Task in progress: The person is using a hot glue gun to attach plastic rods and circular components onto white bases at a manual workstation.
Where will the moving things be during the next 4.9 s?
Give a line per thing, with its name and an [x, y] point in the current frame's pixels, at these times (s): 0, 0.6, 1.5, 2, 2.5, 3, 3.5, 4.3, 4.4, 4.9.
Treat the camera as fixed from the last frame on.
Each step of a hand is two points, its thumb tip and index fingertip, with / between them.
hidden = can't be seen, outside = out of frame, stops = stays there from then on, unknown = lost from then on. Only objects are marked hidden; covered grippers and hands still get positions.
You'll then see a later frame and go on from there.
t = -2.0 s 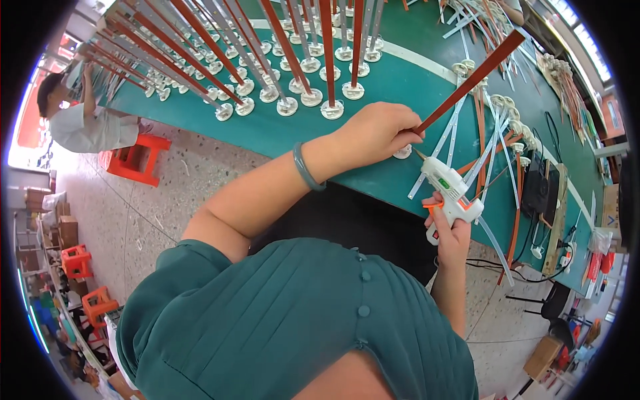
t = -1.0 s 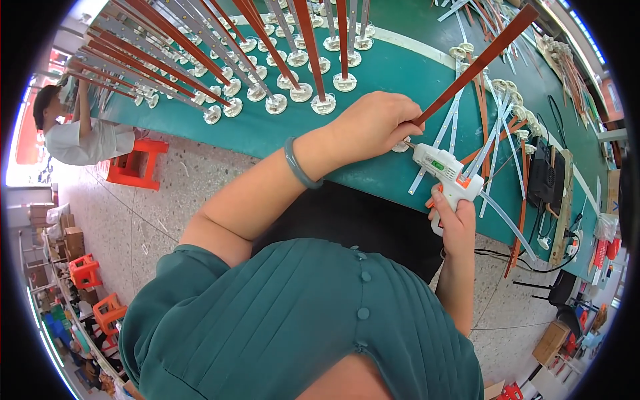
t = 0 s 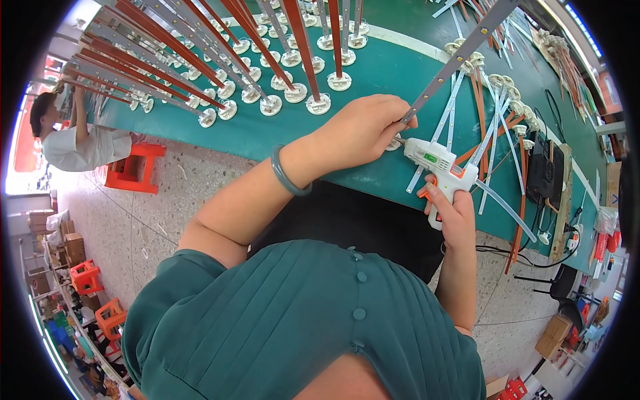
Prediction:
white hot glue gun: [443, 168] [445, 169] [482, 168] [489, 171] [510, 198] [461, 181] [443, 162] stops
LED strip on round white base: [448, 70] [452, 75] [400, 10] stops
LED strip on round white base: [439, 130] [439, 130] [439, 130] [439, 130] [448, 121] [446, 53] [451, 61] [431, 52] [421, 48] [442, 56]
left hand: [402, 123]/[407, 122] [400, 126]/[407, 125] [389, 41]/[394, 31] [408, 83]/[425, 53] [458, 110]/[466, 108] [416, 108]/[417, 101] [416, 114]/[411, 108] [410, 113]/[414, 108] [406, 112]/[414, 107] [409, 117]/[418, 110]
right hand: [431, 187]/[427, 177] [437, 185]/[431, 175] [477, 187]/[466, 169] [482, 192]/[472, 174] [501, 212]/[495, 192] [450, 202]/[446, 183] [430, 181]/[426, 167] [436, 176]/[431, 166] stops

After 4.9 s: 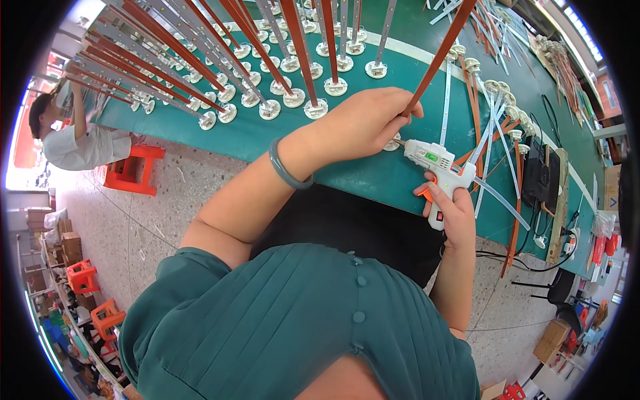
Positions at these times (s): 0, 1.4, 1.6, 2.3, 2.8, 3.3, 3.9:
white hot glue gun: [442, 167] [462, 167] [464, 167] [490, 184] [517, 202] [534, 209] [456, 182]
LED strip on round white base: [436, 62] [387, 30] [383, 29] [394, 34] stops
LED strip on round white base: [445, 112] [445, 112] [445, 112] [445, 112] [449, 120] [488, 97] [468, 78]
left hand: [404, 121]/[413, 115] [381, 65]/[385, 50] [379, 63]/[383, 37] [437, 133]/[454, 131] [433, 133]/[439, 133] [478, 105]/[486, 106] [421, 121]/[421, 114]
right hand: [433, 185]/[427, 174] [455, 182]/[445, 169] [456, 183]/[446, 170] [484, 206]/[473, 186] [510, 219]/[504, 199] [525, 225]/[520, 205] [446, 203]/[442, 189]

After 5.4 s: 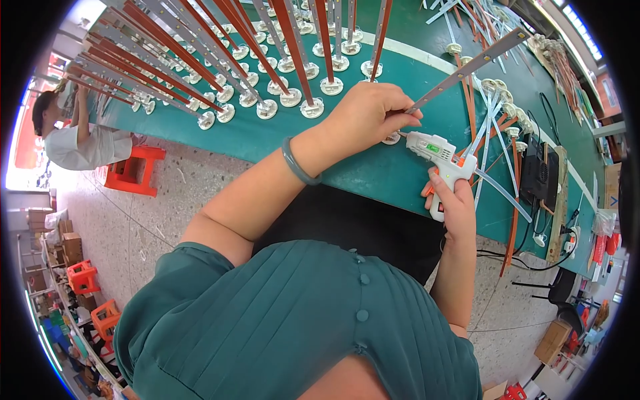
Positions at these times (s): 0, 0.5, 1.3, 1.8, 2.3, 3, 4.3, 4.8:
white hot glue gun: [442, 158] [449, 168] [441, 157] [452, 163] [456, 165] [470, 173] [449, 159] [449, 159]
LED strip on round white base: [457, 76] [428, 60] [442, 62] [386, 47] [376, 44] [340, 46] [452, 119] [481, 167]
left hand: [414, 124]/[411, 117] [404, 113]/[427, 99] [402, 115]/[425, 107] [380, 101]/[396, 86] [373, 89]/[371, 59] [332, 159]/[321, 147] [370, 145]/[374, 137] [311, 116]/[319, 123]
right hand: [433, 174]/[428, 169] [441, 186]/[435, 174] [437, 171]/[431, 169] [443, 181]/[437, 170] [447, 188]/[440, 172] [462, 194]/[454, 175] [444, 183]/[451, 171] [458, 150]/[447, 142]

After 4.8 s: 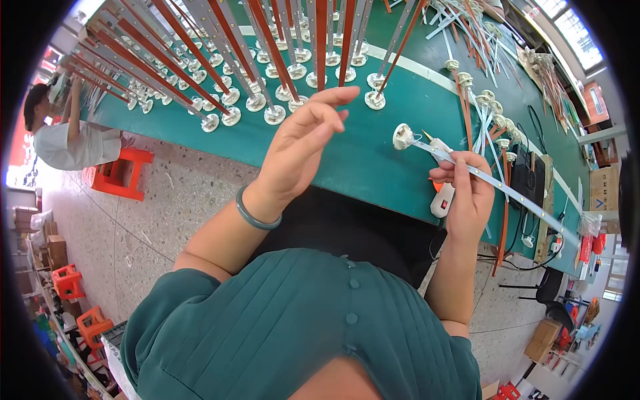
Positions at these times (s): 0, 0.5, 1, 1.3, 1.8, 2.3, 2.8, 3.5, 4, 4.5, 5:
LED strip on round white base: [482, 176] [479, 174] [503, 113] [444, 38] [408, 20] [399, 17] stops
LED strip on round white base: hidden hidden hidden hidden hidden hidden hidden [478, 150] [537, 98] [446, 165] [459, 135]
left hand: [337, 124]/[343, 131] [395, 162]/[385, 180] [357, 172]/[353, 182] [337, 172]/[333, 176] [336, 173]/[332, 178] [273, 221]/[265, 222] [262, 222]/[262, 223] [274, 208]/[282, 197] [257, 202]/[270, 185] [332, 169]/[344, 179] [379, 179]/[376, 174]
right hand: [461, 161]/[451, 153] [479, 170]/[467, 156] [496, 108]/[485, 95] [427, 47]/[419, 47] [397, 56]/[393, 51] [474, 113]/[483, 117] [478, 115]/[483, 116] [469, 111]/[477, 111] [525, 81]/[524, 78] [438, 197]/[429, 185] [442, 184]/[463, 186]

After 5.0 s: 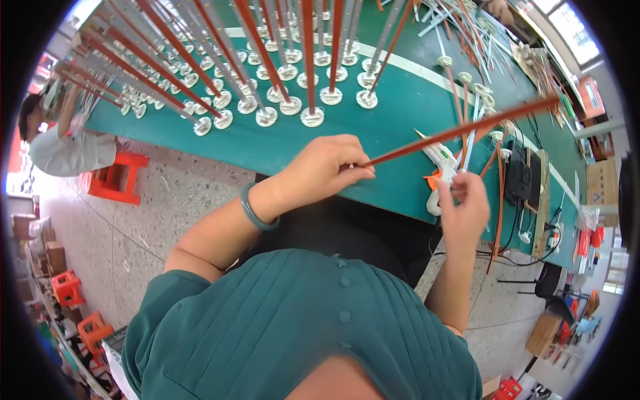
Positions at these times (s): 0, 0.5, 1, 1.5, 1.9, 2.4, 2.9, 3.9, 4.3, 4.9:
white hot glue gun: [443, 165] [443, 167] [441, 181] [412, 176] [412, 174] [416, 172] [425, 179] [407, 177] [408, 178] [430, 172]
LED strip on round white base: [450, 133] [390, 79] [408, 87] [412, 89] [409, 89] [401, 85] [382, 82] [411, 91] [412, 92] [363, 66]
left hand: [370, 179]/[368, 174] [371, 138]/[370, 133] [375, 145]/[370, 140] [373, 145]/[372, 137] [372, 144]/[372, 136] [372, 143]/[374, 138] [371, 139]/[374, 133] [361, 149]/[369, 141] [360, 150]/[368, 141] [354, 97]/[352, 91]
right hand: [435, 183]/[456, 184] [428, 188]/[454, 189] [427, 206]/[430, 185] [404, 197]/[401, 188] [403, 195]/[402, 187] [409, 192]/[405, 189] [418, 199]/[414, 185] [401, 198]/[397, 188] [401, 199]/[399, 191] [421, 192]/[418, 176]

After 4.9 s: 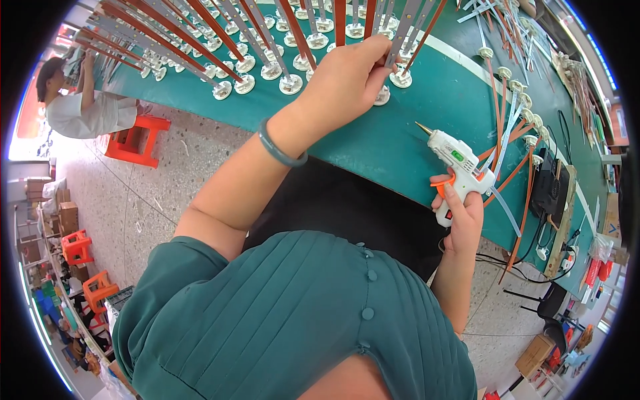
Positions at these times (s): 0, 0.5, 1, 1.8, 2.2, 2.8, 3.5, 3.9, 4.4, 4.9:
white hot glue gun: [461, 165] [463, 165] [509, 209] [549, 260] [498, 210] [471, 189] [468, 185] [466, 180] [477, 193] [471, 180]
LED strip on round white base: [402, 35] [423, 29] stops
LED strip on round white base: [495, 100] [495, 100] [495, 100] [547, 83] [504, 92] [519, 109] [515, 102] [465, 67] [484, 78] [504, 92]
left hand: [389, 71]/[387, 64] [389, 80]/[395, 47] [423, 209]/[439, 202] [537, 92]/[549, 92] [466, 123]/[473, 116] [453, 135]/[460, 132] [449, 133]/[458, 130] [444, 125]/[450, 127] [460, 128]/[465, 129] [452, 124]/[458, 124]
right hand: [448, 185]/[447, 167] [450, 185]/[450, 167] [498, 226]/[494, 196] [533, 274]/[541, 244] [484, 226]/[488, 204] [459, 207]/[460, 191] [454, 201]/[456, 192] [451, 197]/[455, 188] [465, 210]/[462, 196] [462, 194]/[461, 185]

